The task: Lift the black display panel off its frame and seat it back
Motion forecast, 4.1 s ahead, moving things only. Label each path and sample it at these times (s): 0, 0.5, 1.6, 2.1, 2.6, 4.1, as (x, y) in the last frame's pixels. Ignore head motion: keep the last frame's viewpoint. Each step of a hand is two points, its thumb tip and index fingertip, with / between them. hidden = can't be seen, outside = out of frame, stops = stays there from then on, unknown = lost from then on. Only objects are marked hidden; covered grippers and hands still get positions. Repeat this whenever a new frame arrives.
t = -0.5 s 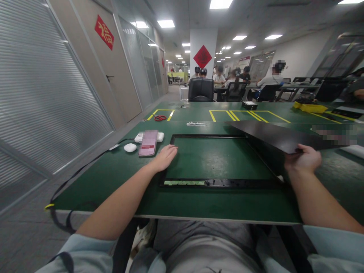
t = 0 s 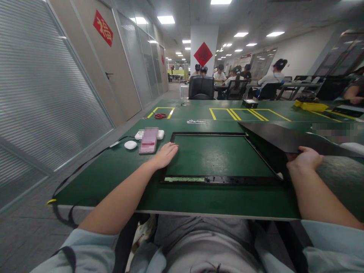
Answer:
black display panel: (290, 140) (281, 139) (277, 138) (259, 134) (223, 140) (215, 152)
left hand: (178, 148)/(181, 150) (179, 149)/(181, 150) (178, 149)/(181, 151) (173, 141)/(176, 142) (169, 139)/(171, 138) (176, 160)/(168, 154)
right hand: (297, 150)/(313, 149) (289, 151)/(291, 143) (280, 150)/(281, 146) (281, 145)/(285, 141) unknown

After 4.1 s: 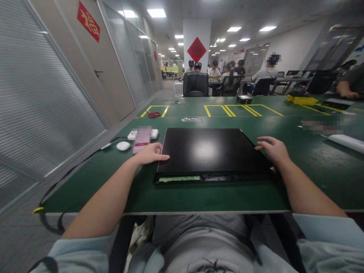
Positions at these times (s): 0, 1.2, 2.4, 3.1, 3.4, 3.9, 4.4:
left hand: (170, 159)/(162, 153) (169, 150)/(164, 154) (168, 148)/(165, 153) (166, 142)/(158, 151) (168, 145)/(163, 152) (167, 147)/(164, 156) (168, 148)/(163, 156)

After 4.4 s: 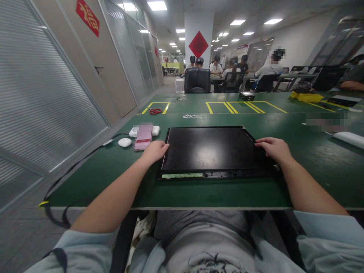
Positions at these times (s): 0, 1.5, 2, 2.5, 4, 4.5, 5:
crumpled white cloth: hidden outside outside outside (159, 245) outside (147, 265)
left hand: (169, 145)/(165, 153) outside/(100, 268) outside (118, 245)/(113, 265) (172, 261)/(169, 238) outside (151, 272)/(155, 257)

